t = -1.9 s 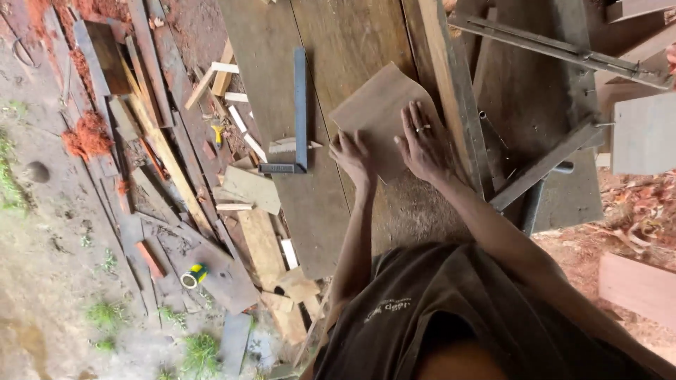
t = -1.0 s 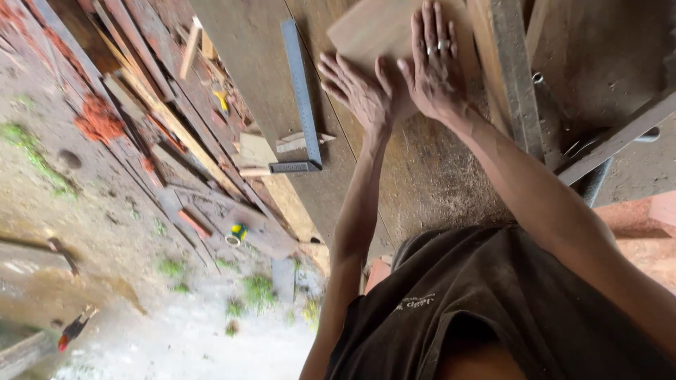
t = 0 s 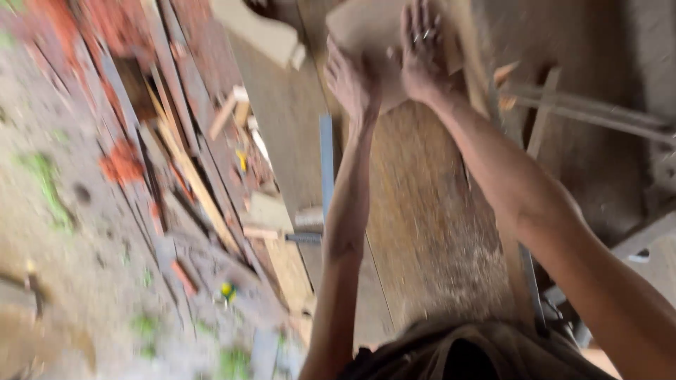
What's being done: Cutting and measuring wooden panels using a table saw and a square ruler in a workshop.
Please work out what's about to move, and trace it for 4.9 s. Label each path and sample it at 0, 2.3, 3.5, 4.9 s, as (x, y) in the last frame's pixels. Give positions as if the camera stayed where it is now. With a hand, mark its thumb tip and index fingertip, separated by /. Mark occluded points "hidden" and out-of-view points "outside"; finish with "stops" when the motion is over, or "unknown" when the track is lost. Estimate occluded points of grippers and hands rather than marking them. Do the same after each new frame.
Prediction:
brown wooden panel with a curved edge: (389, 47) (369, 144) (447, 195) (418, 143)
left hand: (364, 53)/(325, 38) (354, 153)/(334, 158) (427, 203)/(393, 187) (400, 133)/(387, 124)
right hand: (387, 48)/(404, 12) (450, 261)/(497, 214) (446, 198)/(457, 171) (431, 123)/(434, 107)

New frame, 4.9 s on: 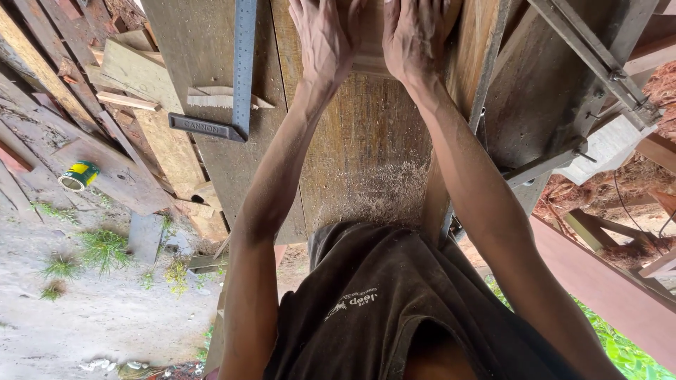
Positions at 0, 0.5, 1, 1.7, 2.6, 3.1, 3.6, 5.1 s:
brown wooden panel with a curved edge: (372, 26) (373, 5) outside (383, 138) (333, 201) (287, 249) (375, 162) (379, 41)
small curved wood offcut: hidden hidden hidden hidden (458, 94) (442, 95) hidden hidden
left hand: (352, 3)/outside outside outside (345, 158)/(334, 167) (323, 235)/(311, 227) (276, 292)/(272, 288) (342, 188)/(329, 161) (388, 58)/(330, 25)

